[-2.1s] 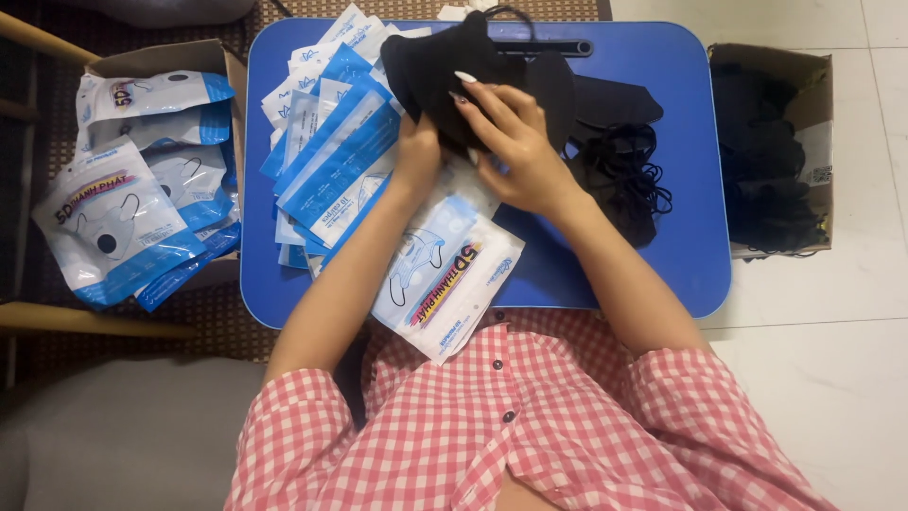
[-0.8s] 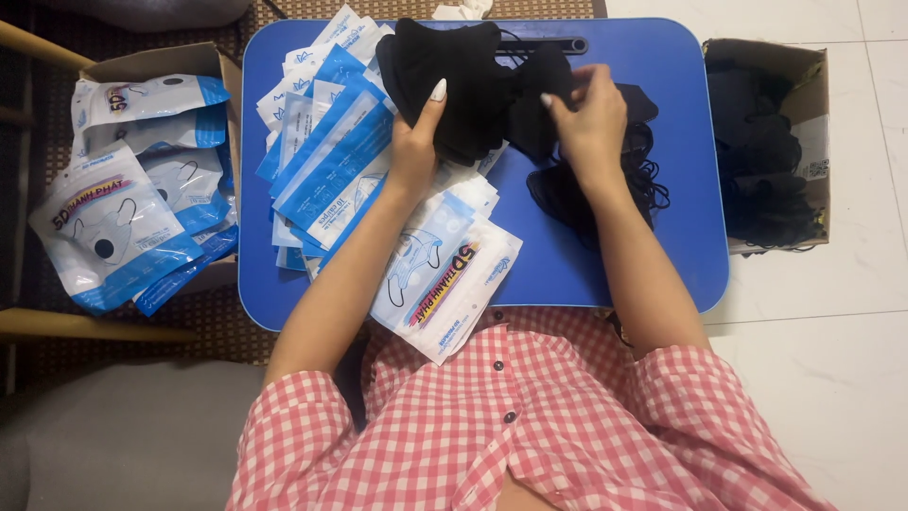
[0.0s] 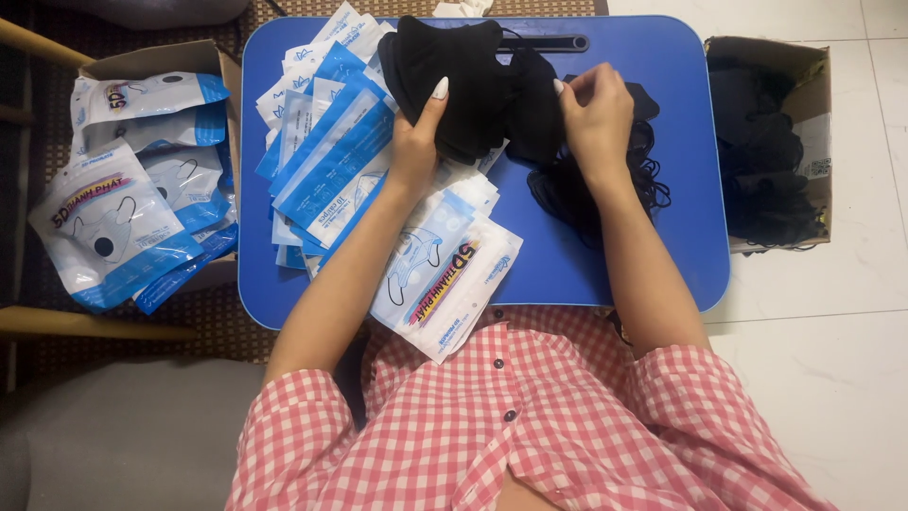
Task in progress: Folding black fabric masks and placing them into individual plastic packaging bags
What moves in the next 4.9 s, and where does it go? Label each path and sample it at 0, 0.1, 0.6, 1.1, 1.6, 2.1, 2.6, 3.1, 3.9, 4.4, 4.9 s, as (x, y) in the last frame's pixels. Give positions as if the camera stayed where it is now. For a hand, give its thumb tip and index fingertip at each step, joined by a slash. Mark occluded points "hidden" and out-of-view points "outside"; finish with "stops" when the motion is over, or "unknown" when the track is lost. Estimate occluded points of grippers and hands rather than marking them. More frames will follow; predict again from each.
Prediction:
black fabric mask: (535, 105) (535, 105) (535, 94) (532, 90) (534, 82) (531, 85) (529, 87) (592, 29) (434, 59) hidden hidden
left hand: (440, 96)/(446, 86) (440, 96)/(446, 85) (441, 95)/(446, 84) (440, 95)/(449, 88) (443, 94)/(450, 83) (441, 96)/(448, 85) (442, 95)/(447, 84) (444, 98)/(452, 88) (414, 87)/(423, 81) (422, 87)/(428, 80) (422, 88)/(429, 81)
right hand: (563, 88)/(577, 94) (566, 87)/(580, 91) (526, 118)/(563, 91) (538, 111)/(561, 92) (546, 98)/(566, 96) (556, 95)/(556, 73) (553, 95)/(554, 91) (601, 55)/(642, 12) (552, 69)/(556, 59) (527, 112)/(558, 77) (536, 110)/(547, 68)

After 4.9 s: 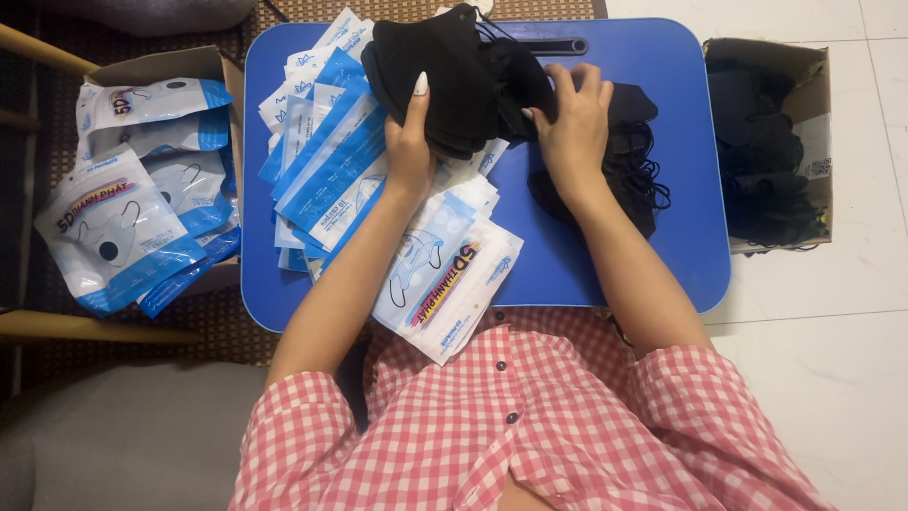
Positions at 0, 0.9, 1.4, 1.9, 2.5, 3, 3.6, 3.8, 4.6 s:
stack of black masks: (437, 82) (440, 84) (454, 90) (451, 94) (452, 90) (462, 105) (461, 90) (458, 93) (455, 85)
black fabric mask: (525, 85) (518, 107) (567, 35) (465, 56) (469, 54) hidden hidden hidden hidden
black fabric mask: hidden hidden (544, 85) (544, 85) (549, 76) (474, 73) (470, 75) hidden hidden
black fabric mask: hidden hidden hidden hidden hidden (613, 104) (613, 104) (613, 104) (582, 105)
left hand: (422, 92)/(429, 84) (424, 94)/(429, 84) (441, 99)/(455, 117) (435, 97)/(447, 86) (430, 93)/(446, 90) (459, 108)/(471, 121) (453, 107)/(460, 100) (444, 104)/(459, 101) (435, 93)/(443, 88)
right hand: (536, 112)/(546, 70) (537, 110)/(538, 99) (579, 71)/(589, 33) (514, 113)/(494, 95) (584, 79)/(587, 79) (500, 112)/(497, 107) (471, 132)/(503, 55) (517, 98)/(513, 54) (539, 124)/(576, 75)

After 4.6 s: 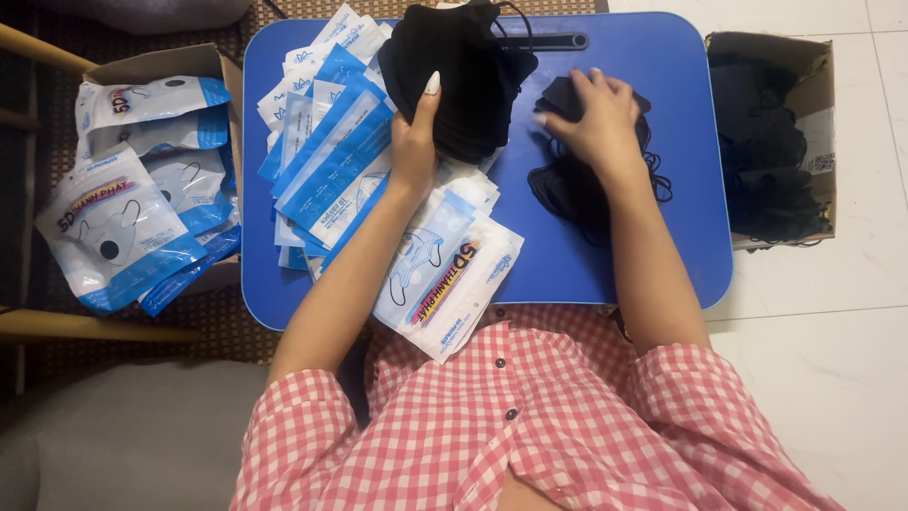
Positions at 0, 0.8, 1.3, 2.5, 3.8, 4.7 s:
stack of black masks: (454, 82) (457, 82) (458, 83) (451, 74) (475, 76) (490, 108)
black fabric mask: (582, 102) (645, 37) (594, 15) (477, 50) hidden hidden
left hand: (434, 90)/(441, 86) (435, 89)/(447, 94) (438, 89)/(455, 99) (441, 84)/(461, 106) (441, 95)/(449, 79) (423, 46)/(446, 73)
right hand: (539, 121)/(576, 72) (711, 11)/(694, 1) (641, 36)/outside (485, 100)/(493, 107) (462, 164)/(455, 158) (486, 152)/(471, 136)

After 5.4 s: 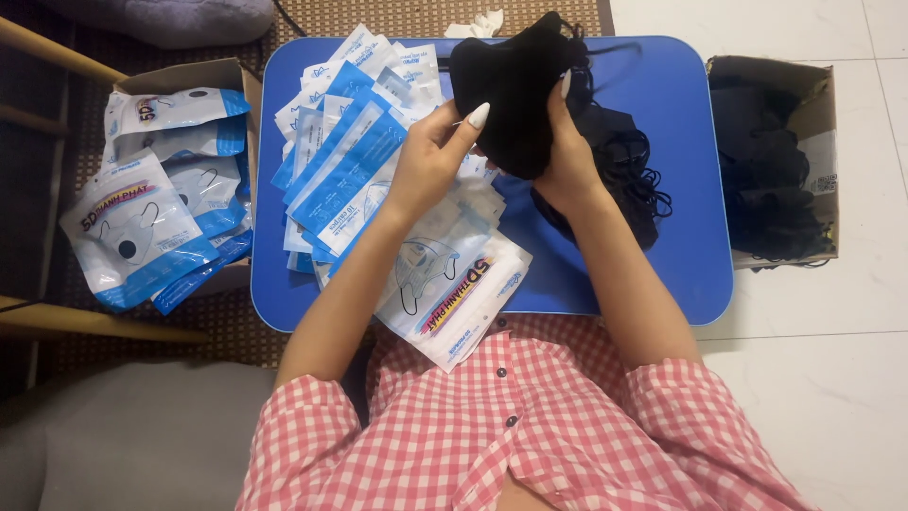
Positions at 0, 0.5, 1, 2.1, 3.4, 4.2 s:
stack of black masks: (511, 99) (496, 106) (534, 87) (583, 80) (584, 79) (438, 167)
blue and white plastic mask bag: (448, 284) (448, 284) (448, 284) (357, 149) (366, 127) (362, 93)
left hand: (483, 121)/(492, 109) (482, 116)/(492, 111) (470, 132)/(452, 86) (397, 153)/(373, 111) (425, 244)/(445, 231) (399, 161)/(391, 155)
right hand: (562, 86)/(510, 88) (531, 124)/(516, 106) (533, 112)/(529, 112) (584, 92)/(569, 93) (586, 94)/(571, 95) (462, 191)/(454, 172)

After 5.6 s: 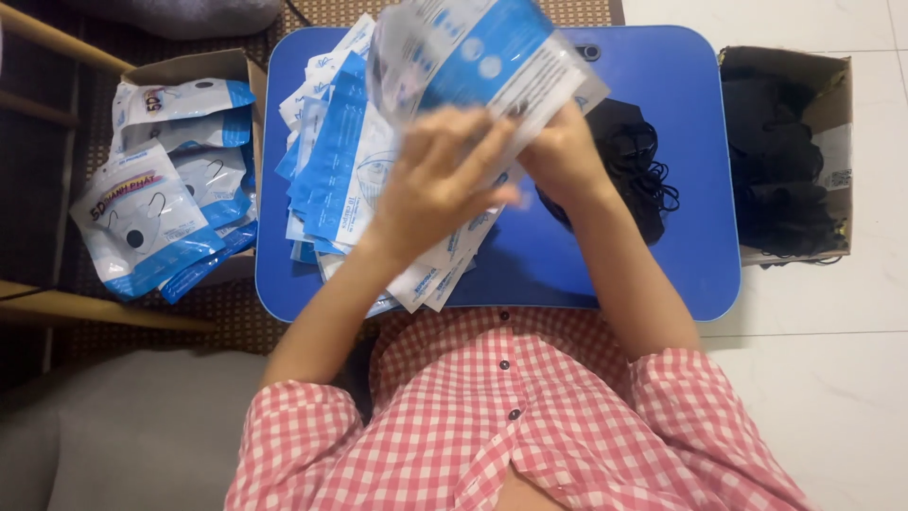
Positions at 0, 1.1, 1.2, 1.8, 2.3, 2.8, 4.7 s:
blue and white plastic mask bag: (482, 71) (131, 192) (112, 198) (155, 201) stops
right hand: (509, 129)/(491, 110) (721, 77)/(689, 69) (717, 77)/(694, 70) (553, 168)/(582, 97) (711, 138)/(774, 79) (711, 121)/(760, 63) unknown

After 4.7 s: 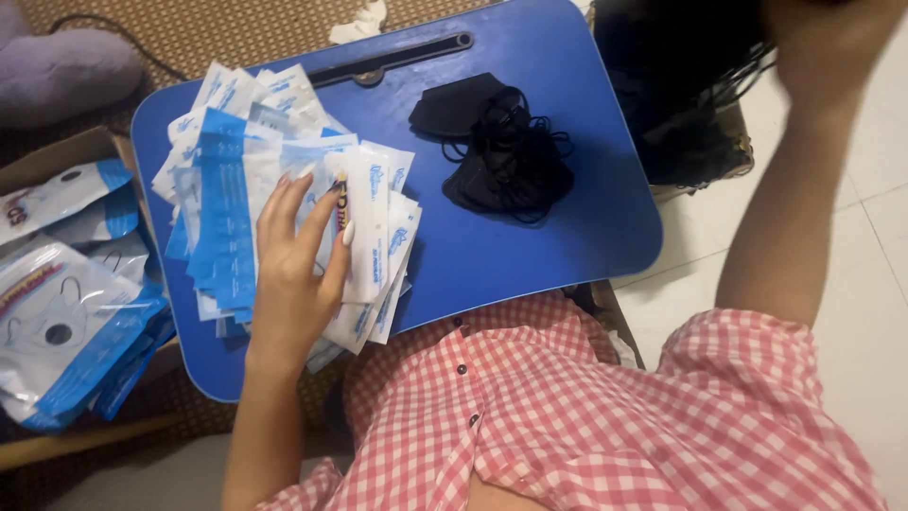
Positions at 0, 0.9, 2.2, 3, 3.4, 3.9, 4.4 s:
bundle of black masks: hidden (455, 131) (437, 153) stops
left hand: (342, 232)/(341, 191) (410, 279)/(382, 199) (324, 139)/(342, 112) (288, 132)/(315, 99) (295, 136)/(326, 109) stops

